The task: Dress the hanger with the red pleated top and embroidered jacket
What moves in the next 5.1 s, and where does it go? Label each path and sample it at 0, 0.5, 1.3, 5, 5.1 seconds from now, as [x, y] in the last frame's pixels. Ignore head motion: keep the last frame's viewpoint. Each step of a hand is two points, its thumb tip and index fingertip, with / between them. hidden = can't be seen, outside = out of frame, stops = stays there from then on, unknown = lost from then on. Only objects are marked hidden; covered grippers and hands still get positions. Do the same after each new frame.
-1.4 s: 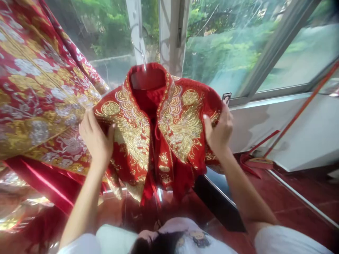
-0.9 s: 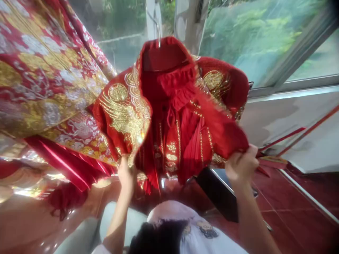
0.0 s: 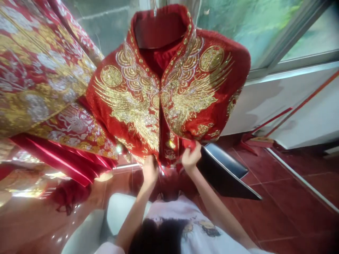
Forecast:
red jacket with gold embroidery: [164, 99] [162, 95] [163, 98] [162, 111] [164, 114]
left hand: [155, 163]/[156, 163] [145, 166]/[146, 168] [160, 165]/[159, 166] [151, 146]/[149, 140] [116, 99]/[123, 92]
right hand: [185, 149]/[186, 141] [183, 163]/[186, 162] [175, 164]/[177, 161] [225, 46]/[228, 24] [219, 57]/[215, 47]

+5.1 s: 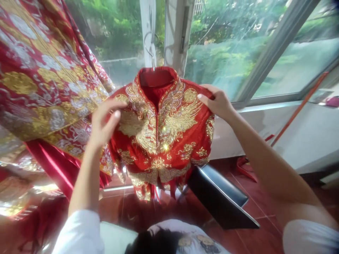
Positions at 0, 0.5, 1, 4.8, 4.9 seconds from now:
red jacket with gold embroidery: [159, 131] [163, 131] [165, 134] hidden hidden
left hand: [125, 116]/[130, 112] [125, 104]/[115, 99] [126, 105]/[117, 98] [106, 118]/[99, 107] [124, 122]/[116, 113]
right hand: [199, 95]/[196, 88] [211, 87]/[205, 96] [160, 113]/[156, 112] unknown

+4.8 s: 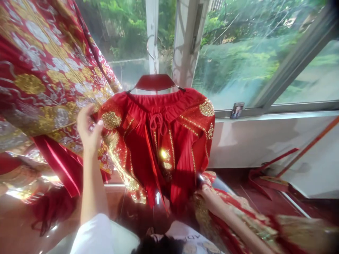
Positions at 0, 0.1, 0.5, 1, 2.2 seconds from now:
red jacket with gold embroidery: hidden hidden [234, 217] [211, 210] [211, 210]
left hand: [103, 121]/[99, 108] [120, 126]/[114, 116] [149, 135]/[149, 136] unknown

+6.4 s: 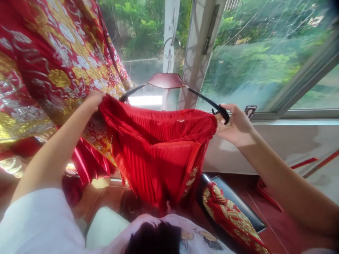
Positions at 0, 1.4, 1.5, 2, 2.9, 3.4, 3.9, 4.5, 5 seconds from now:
red pleated top: [159, 152] [169, 145] [171, 145] [186, 132] [183, 136] [170, 136] [173, 137] [167, 137] [159, 142]
red-brown hanger with metal hook: [167, 81] [172, 78] [169, 78] [168, 80] [170, 80] [166, 79] [174, 81] [166, 81] [165, 80]
left hand: [108, 93]/[106, 96] [200, 74]/[189, 77] [206, 73]/[194, 78] [193, 76]/[189, 81] [193, 81]/[203, 66] [186, 81]/[197, 77] [182, 80]/[192, 70] [134, 119]/[132, 122] [114, 94]/[116, 95]
right hand: [219, 106]/[229, 120] [221, 97]/[229, 110] [226, 95]/[229, 110] [231, 64]/[232, 61] [227, 82]/[222, 76] [186, 118]/[180, 109] [216, 91]/[213, 105] [171, 72]/[172, 79] [172, 73]/[171, 82]

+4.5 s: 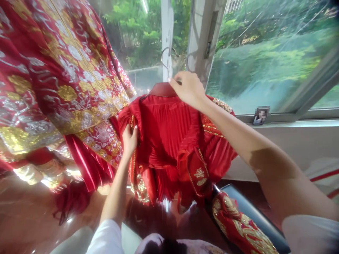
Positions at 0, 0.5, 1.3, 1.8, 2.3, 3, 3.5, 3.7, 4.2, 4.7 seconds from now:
red pleated top: [169, 145] [161, 150] [178, 144] [182, 139] [172, 144] [175, 144] [182, 144] [183, 141] [185, 149] [183, 148]
left hand: [136, 127]/[134, 130] [115, 105]/[118, 105] [198, 87]/[193, 89] [200, 88]/[187, 88] [191, 83]/[187, 88] [184, 96]/[193, 98] [182, 91]/[191, 88] [186, 88]/[188, 89] [182, 96]/[201, 76] [173, 93]/[169, 71]
right hand: [169, 81]/[171, 86] [171, 82]/[171, 90] [233, 103]/[222, 98] [242, 94]/[238, 91] [228, 108]/[218, 107] [200, 96]/[202, 102] [208, 92]/[211, 97] [207, 74]/[213, 80] [211, 90]/[218, 99] [217, 91]/[219, 99]

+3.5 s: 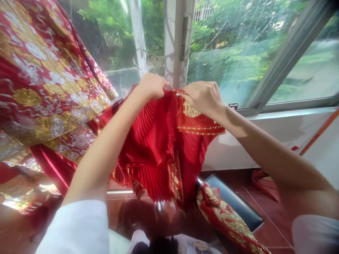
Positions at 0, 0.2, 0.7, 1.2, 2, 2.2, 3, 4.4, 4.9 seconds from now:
red pleated top: [162, 145] [161, 142] [164, 149] [162, 149] [151, 151] [145, 153] [153, 151] [149, 149] [153, 147]
left hand: [157, 94]/[166, 91] [160, 91]/[163, 92] [157, 99]/[172, 79] [148, 96]/[143, 74] [100, 112]/[101, 120] [103, 81]/[100, 89] [130, 93]/[122, 105] [116, 107]/[111, 116] [118, 127]/[111, 124]
right hand: [179, 95]/[183, 99] [175, 78]/[181, 84] [181, 93]/[188, 101] [187, 93]/[189, 100] [153, 95]/[151, 84] [152, 94]/[150, 84] unknown

